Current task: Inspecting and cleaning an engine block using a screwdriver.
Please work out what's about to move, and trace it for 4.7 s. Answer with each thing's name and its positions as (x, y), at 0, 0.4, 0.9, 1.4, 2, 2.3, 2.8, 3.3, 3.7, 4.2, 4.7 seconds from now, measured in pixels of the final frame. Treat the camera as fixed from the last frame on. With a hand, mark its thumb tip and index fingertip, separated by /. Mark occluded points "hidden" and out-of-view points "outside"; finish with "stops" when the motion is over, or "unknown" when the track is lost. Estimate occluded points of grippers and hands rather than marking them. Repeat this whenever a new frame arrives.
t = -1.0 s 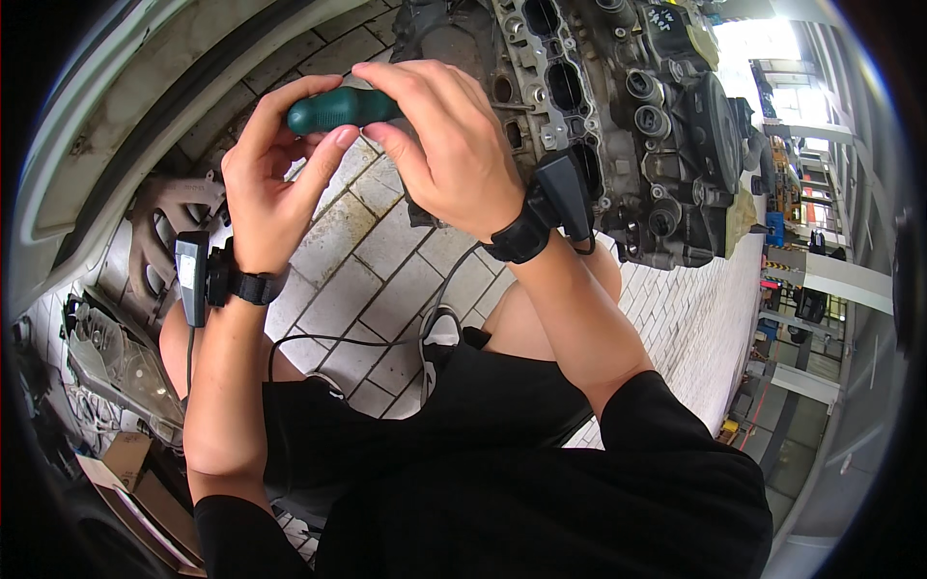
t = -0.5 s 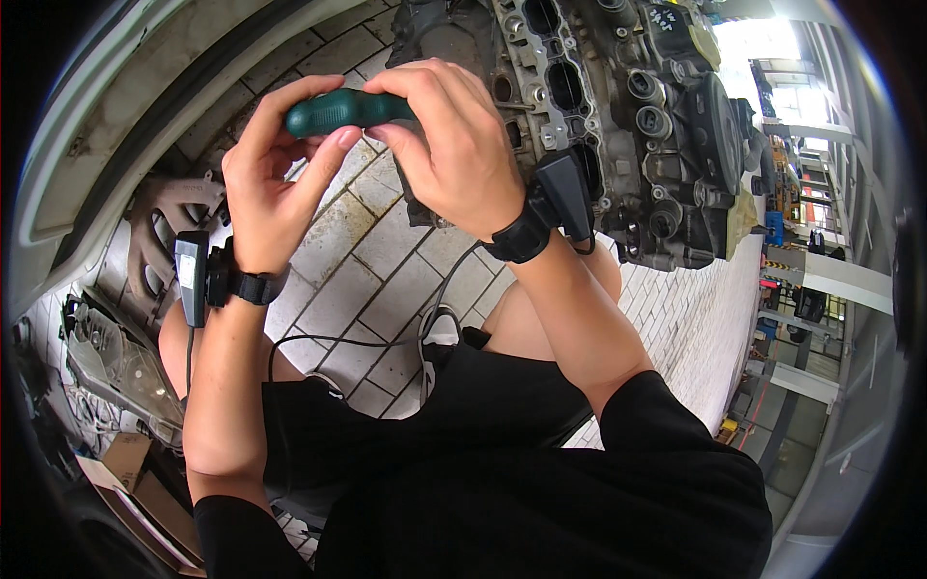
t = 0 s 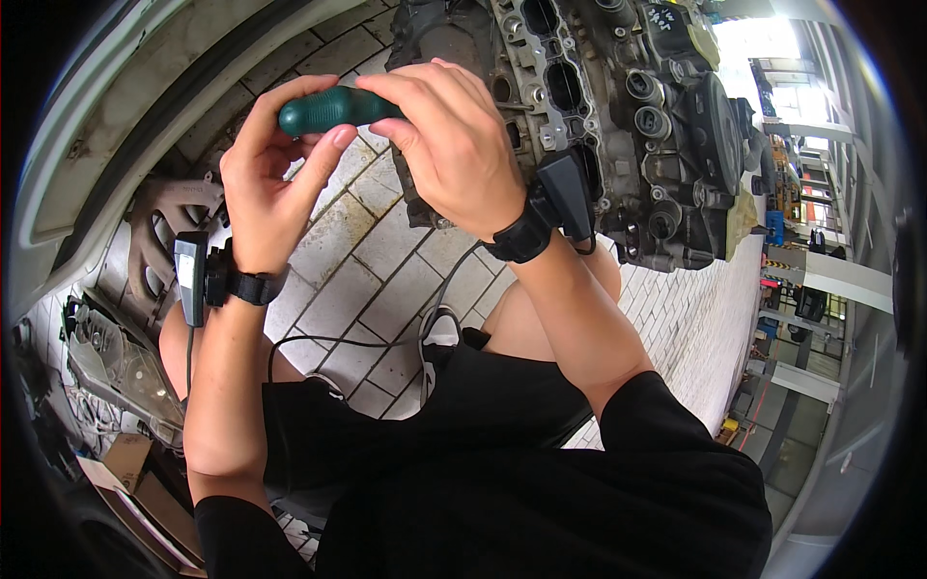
left hand: (347, 134)/(329, 83) (353, 137)/(332, 87) (355, 136)/(332, 85) (353, 135)/(331, 86) (328, 130)/(310, 92) (319, 122)/(304, 87) (313, 120)/(309, 102) (313, 118)/(301, 87) stops

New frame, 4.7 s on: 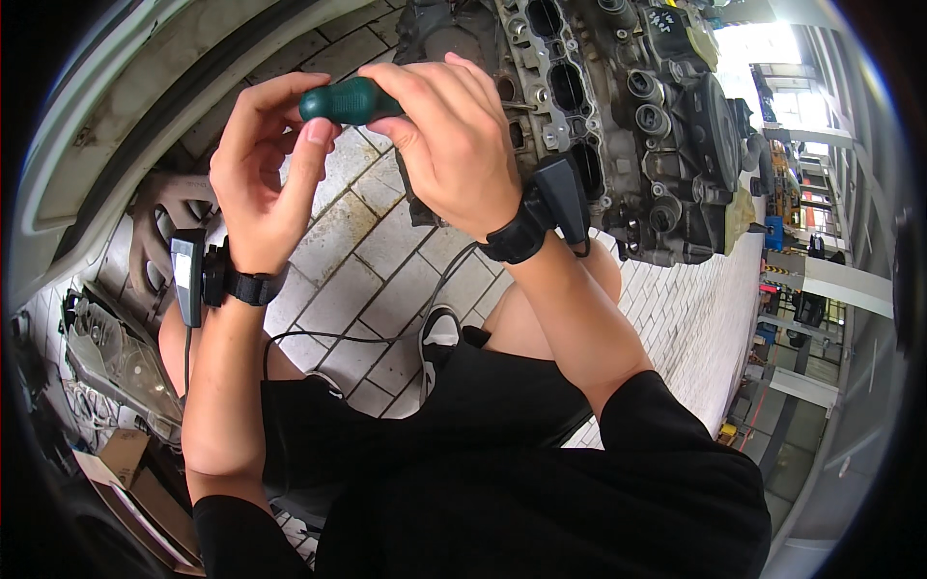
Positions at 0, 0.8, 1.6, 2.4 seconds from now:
left hand: (318, 112)/(313, 84) (322, 119)/(318, 93) (331, 115)/(320, 83) (347, 119)/(321, 84)

